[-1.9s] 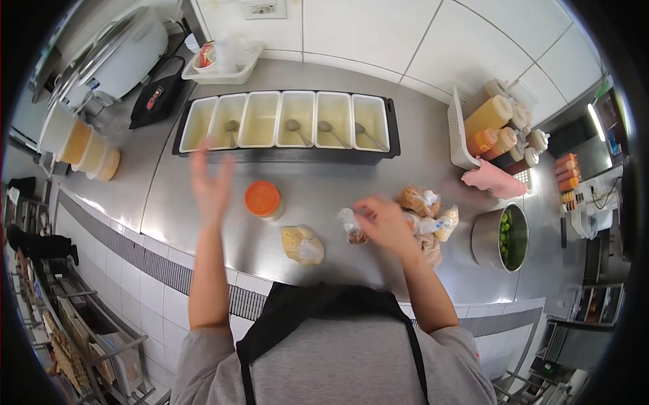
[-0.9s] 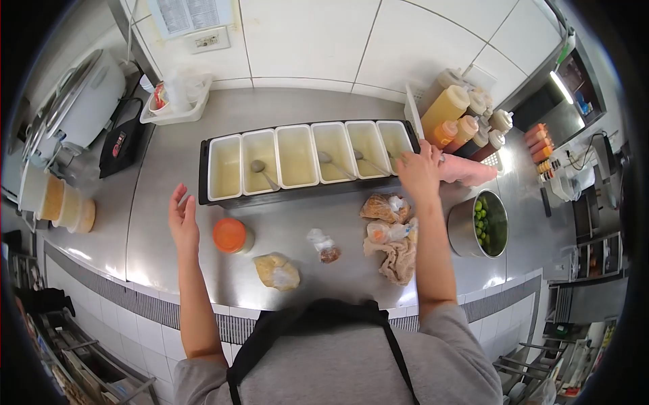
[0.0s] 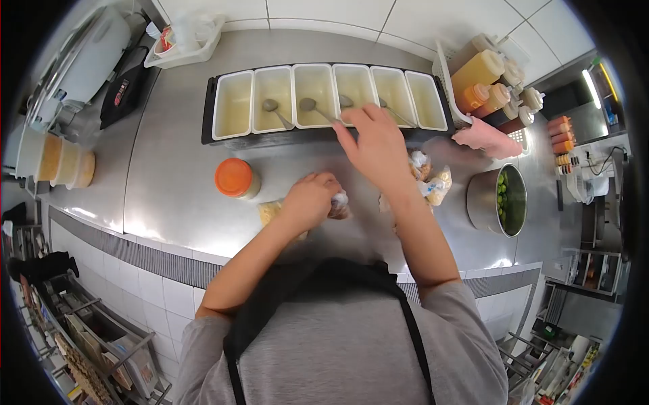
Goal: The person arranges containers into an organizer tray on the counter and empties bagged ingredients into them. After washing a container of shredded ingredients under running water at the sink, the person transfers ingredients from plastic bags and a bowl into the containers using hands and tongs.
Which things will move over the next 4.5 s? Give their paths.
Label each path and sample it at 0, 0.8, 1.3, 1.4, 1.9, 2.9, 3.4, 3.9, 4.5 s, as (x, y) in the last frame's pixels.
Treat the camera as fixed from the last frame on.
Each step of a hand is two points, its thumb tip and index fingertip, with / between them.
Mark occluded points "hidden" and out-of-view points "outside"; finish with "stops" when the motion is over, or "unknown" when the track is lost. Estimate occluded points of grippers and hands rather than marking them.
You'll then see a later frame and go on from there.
plastic bag of brown bits: (339, 206) (319, 199) (329, 199) (321, 199) (325, 180) (350, 179) (381, 134) (403, 95) (406, 75)
left hand: (328, 196)/(338, 187) (301, 185)/(301, 175) (314, 189)/(320, 190) (309, 183)/(316, 188) (293, 163)/(307, 168) (268, 156)/(280, 164) (323, 126)/(312, 120) (321, 65)/(325, 71) (348, 61)/(348, 50)
right hand: (339, 131)/(348, 124) (329, 211)/(323, 193) (326, 186)/(328, 185) (327, 180)/(330, 175) (343, 178)/(346, 175) (385, 168)/(379, 163) (436, 133)/(429, 134) (458, 118)/(452, 115) (474, 95)/(473, 88)

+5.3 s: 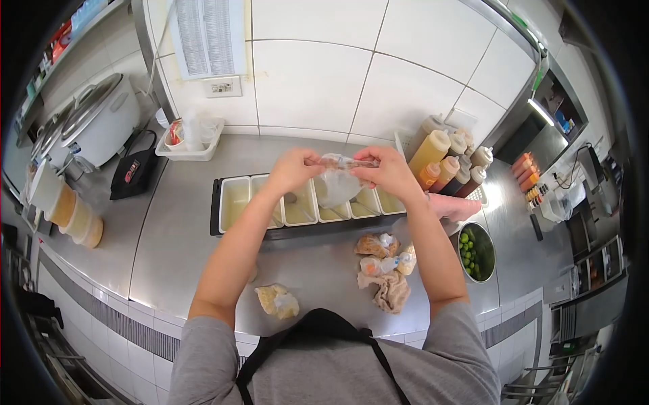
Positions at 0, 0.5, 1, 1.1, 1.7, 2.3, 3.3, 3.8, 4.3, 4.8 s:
plastic bag of brown bits: (340, 177) (341, 175) (342, 172) (344, 170) (345, 152) (372, 166) (177, 246) (203, 256) stops
plastic bag with orange ingredient: (378, 265) (378, 265) (378, 265) (378, 265) (378, 265) (378, 265) (382, 267) (337, 292) (323, 267) (320, 290)
left hand: (325, 170)/(320, 164) (315, 154)/(314, 157) (321, 144)/(323, 143) (320, 140)/(322, 138) (325, 185)/(323, 171) (323, 189)/(319, 167) (157, 281)/(153, 264) (312, 293)/(318, 279) (316, 277)/(315, 273) (320, 280)/(322, 271)
right hand: (355, 171)/(357, 161) (373, 178)/(372, 171) (347, 183)/(361, 157) (343, 186)/(349, 172) (350, 170)/(350, 170) (381, 175)/(377, 173) (396, 265)/(402, 249) (352, 263)/(351, 263) (329, 276)/(329, 267) (330, 275)/(327, 277)

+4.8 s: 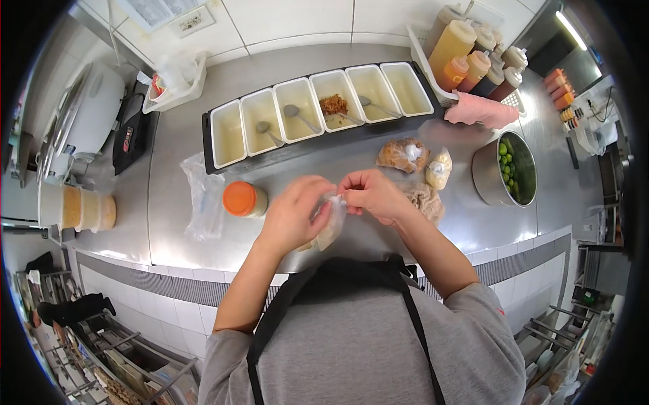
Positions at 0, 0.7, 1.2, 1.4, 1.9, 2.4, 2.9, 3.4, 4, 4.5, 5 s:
plastic bag with orange ingredient: (332, 218) (326, 202) (293, 187) (294, 185) (351, 181) (371, 175) (423, 99) (446, 70) (426, 71) (424, 61) (446, 60)
left hand: (329, 205)/(330, 194) (317, 212)/(314, 209) (266, 147)/(282, 154) (191, 136)/(212, 132) (310, 206)/(326, 195) (364, 224)/(379, 216) (360, 104)/(357, 103) (418, 75)/(424, 70) (422, 31)/(414, 33) (408, 15)/(405, 14) (367, 35)/(367, 27)
right hand: (342, 197)/(340, 199) (334, 199)/(334, 195) (318, 222)/(297, 196) (328, 210)/(315, 174) (379, 147)/(366, 133) (392, 136)/(374, 130) (468, 89)/(459, 81) (458, 58)/(456, 47) (453, 84)/(455, 80) (438, 58)/(447, 40) (469, 54)/(469, 50)

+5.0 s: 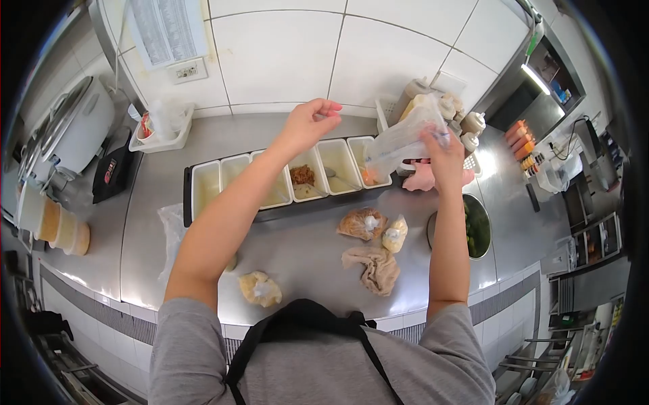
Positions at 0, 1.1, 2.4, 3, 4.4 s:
plastic bag with orange ingredient: (404, 140) (84, 221) (153, 248) stops
plastic bag of yellow shreds: (261, 289) (261, 289) (270, 269) (276, 260) (229, 228)
left hand: (337, 118)/(338, 109) (104, 237)/(87, 217) (257, 266)/(258, 268) (266, 275)/(258, 268) (159, 214)/(176, 209)
right hand: (424, 133)/(425, 128) (356, 236)/(333, 213) (273, 273)/(271, 264) (274, 268)/(273, 265) (253, 264)/(236, 237)

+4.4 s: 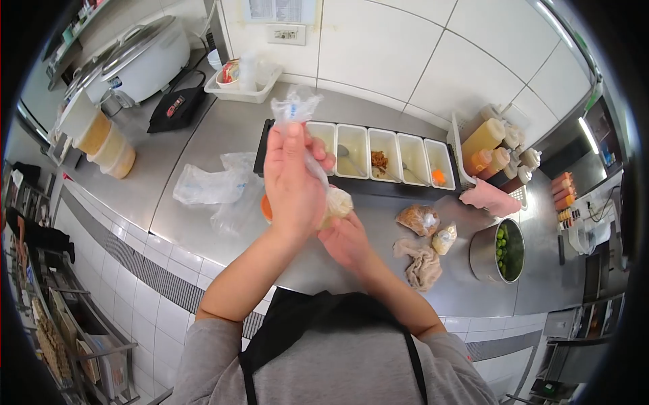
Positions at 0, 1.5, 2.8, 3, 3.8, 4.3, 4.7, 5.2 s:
white rectangular container: (282, 149) (282, 149) (282, 149) (282, 149) (282, 149) (282, 149) (283, 145) (280, 131)
plastic bag of yellow shreds: (319, 177) (293, 122) (281, 122) (277, 117) (282, 108) (295, 85) (230, 100) (216, 146)
left hand: (285, 127)/(302, 130) (276, 97)/(283, 95) (269, 92)/(270, 88) (266, 85)/(267, 81) (265, 74)/(270, 63) (278, 120)/(282, 99) (217, 118)/(219, 113) (184, 154)/(181, 138)
right hand: (339, 216)/(320, 189) (279, 114)/(306, 105) (293, 116)/(297, 111) (288, 105)/(290, 102) (265, 108)/(275, 100) (273, 88)/(285, 83) (274, 173)/(278, 170) (277, 158)/(280, 159)

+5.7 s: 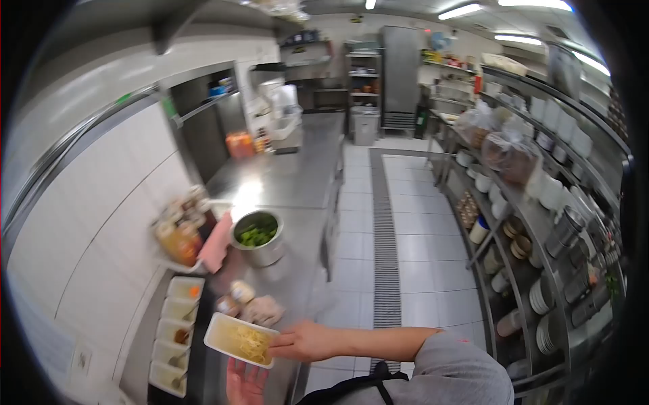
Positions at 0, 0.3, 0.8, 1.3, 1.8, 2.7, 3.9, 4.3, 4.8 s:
white rectangular container: (242, 340) (366, 259) (391, 183) (393, 133) (382, 114) (393, 93) (431, 85) (439, 88) (442, 90)
left hand: (231, 374)/(234, 356) (354, 278)/(359, 268) (388, 189)/(384, 188) (390, 137)/(388, 138) (379, 116)/(379, 118) (390, 93)/(391, 96) (428, 85)/(430, 86) (438, 88)/(438, 90) (441, 90)/(442, 92)
right hand: (289, 355)/(275, 352) (395, 279)/(385, 273) (415, 192)/(415, 190) (454, 253)/(455, 259) (410, 134)/(410, 136) (415, 115)/(416, 117) (438, 92)/(439, 92) (447, 93)/(447, 92) (441, 94)/(440, 94)

